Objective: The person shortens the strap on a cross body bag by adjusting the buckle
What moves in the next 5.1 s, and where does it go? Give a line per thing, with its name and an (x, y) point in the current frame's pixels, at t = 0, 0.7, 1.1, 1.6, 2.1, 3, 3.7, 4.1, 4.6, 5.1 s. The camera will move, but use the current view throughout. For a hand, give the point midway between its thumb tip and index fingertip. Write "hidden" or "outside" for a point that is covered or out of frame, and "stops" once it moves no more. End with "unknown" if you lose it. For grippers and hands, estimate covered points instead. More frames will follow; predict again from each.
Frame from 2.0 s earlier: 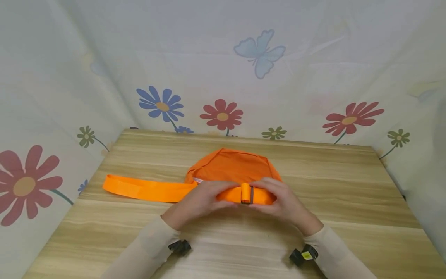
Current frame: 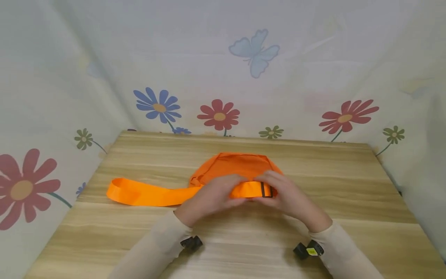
orange cross body bag with strap: (238, 172) (240, 173) (240, 172) (241, 171) (243, 171) (246, 172) (240, 174) (245, 171) (251, 170) (253, 168)
left hand: (242, 190) (212, 188) (201, 186) (188, 187) (175, 188) (169, 185) (173, 186) (173, 184) (177, 186) (179, 182)
right hand: (248, 190) (283, 182) (300, 182) (307, 182) (323, 178) (321, 184) (313, 184) (315, 185) (317, 184) (319, 187)

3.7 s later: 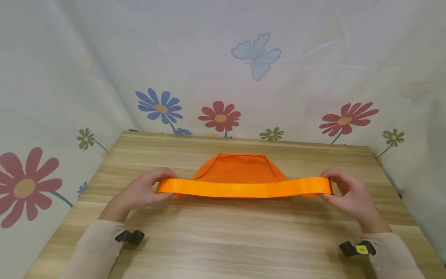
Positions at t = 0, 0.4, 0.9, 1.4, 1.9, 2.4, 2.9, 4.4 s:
orange cross body bag with strap: (241, 174) (246, 172) (252, 171) (254, 169) (251, 170) stops
right hand: (313, 185) (315, 186) (317, 186) (319, 188) (315, 190) (307, 196) (304, 200) (305, 200)

